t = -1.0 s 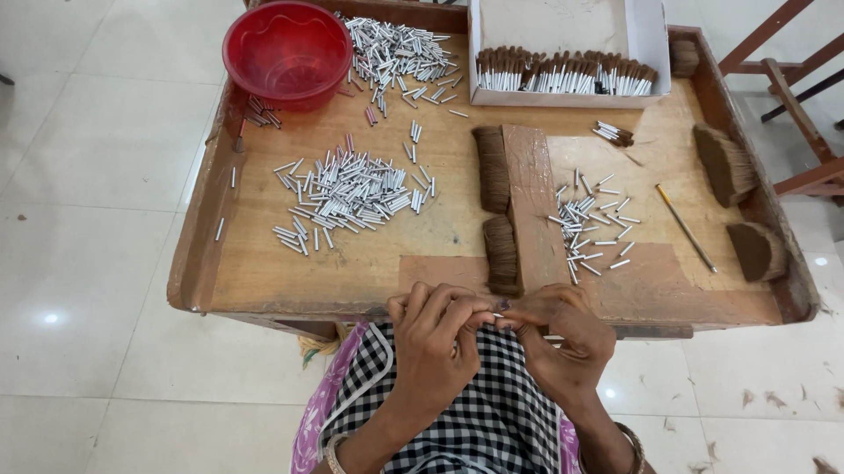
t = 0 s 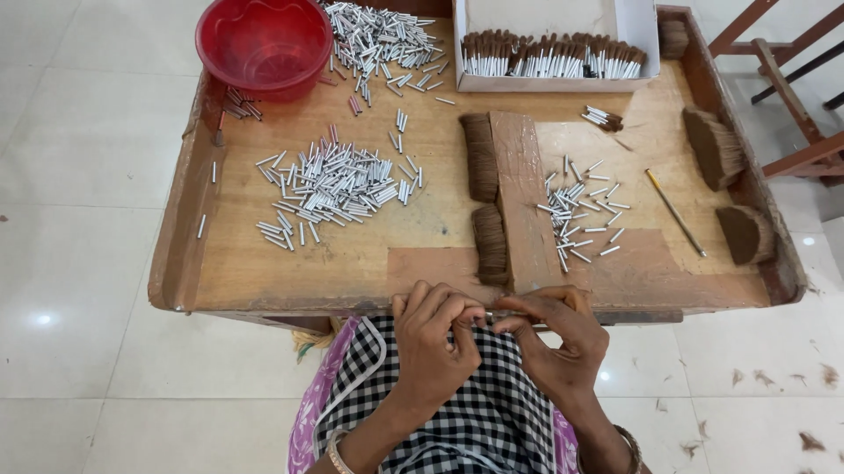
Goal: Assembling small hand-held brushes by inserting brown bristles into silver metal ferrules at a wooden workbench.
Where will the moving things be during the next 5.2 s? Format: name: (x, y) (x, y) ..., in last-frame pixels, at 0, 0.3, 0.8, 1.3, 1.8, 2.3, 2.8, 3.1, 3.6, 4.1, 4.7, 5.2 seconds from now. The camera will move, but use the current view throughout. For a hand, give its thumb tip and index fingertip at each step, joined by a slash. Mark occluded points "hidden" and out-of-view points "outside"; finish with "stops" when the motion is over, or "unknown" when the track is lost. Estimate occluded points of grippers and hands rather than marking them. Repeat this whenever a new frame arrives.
silver metal ferrule: hidden hidden hidden hidden hidden hidden (413, 262) (478, 307) (481, 305) (474, 304) (488, 318) hidden
small tuft of brown bristles: hidden hidden hidden (501, 270) (514, 302) (466, 296) (471, 305) (489, 313) (493, 310) hidden hidden hidden
left hand: (465, 309)/(475, 315) (465, 324)/(476, 327) (482, 303)/(464, 251) (486, 269)/(485, 250) (501, 300)/(499, 297) (439, 296)/(436, 290) (402, 269)/(403, 259) (466, 303)/(463, 304) (465, 299)/(460, 300) (451, 300)/(455, 301) (474, 309)/(473, 316) (485, 316)/(458, 260)
right hand: (511, 315)/(503, 303) (519, 323)/(504, 322) (495, 270)/(500, 263) (509, 276)/(513, 267) (530, 298)/(521, 291) (498, 293)/(480, 290) (489, 302)/(476, 292) (499, 306)/(497, 301) (510, 310)/(496, 292) (497, 313)/(478, 285) (515, 316)/(503, 312) (489, 279)/(493, 266)

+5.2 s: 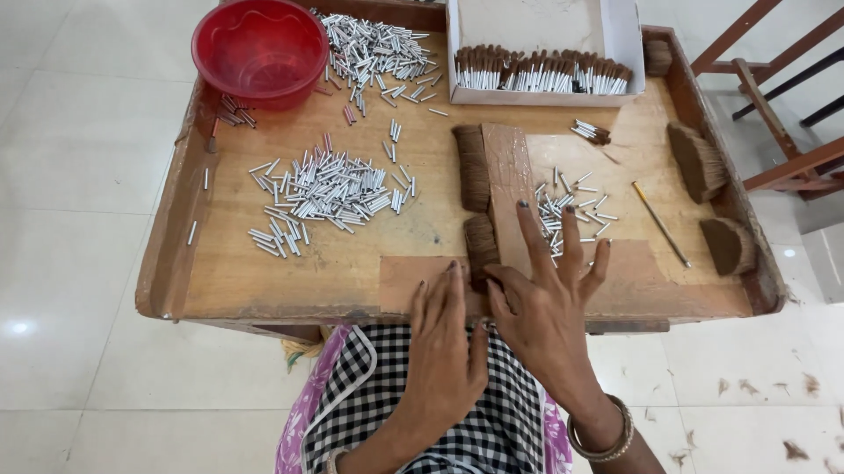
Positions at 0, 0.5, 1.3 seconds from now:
small tuft of brown bristles: hidden (488, 274) (478, 313)
left hand: (482, 323)/(456, 268) (481, 284)/(478, 268) (459, 308)/(472, 308)
right hand: (486, 287)/(490, 274) (493, 284)/(494, 276) (514, 306)/(497, 302)

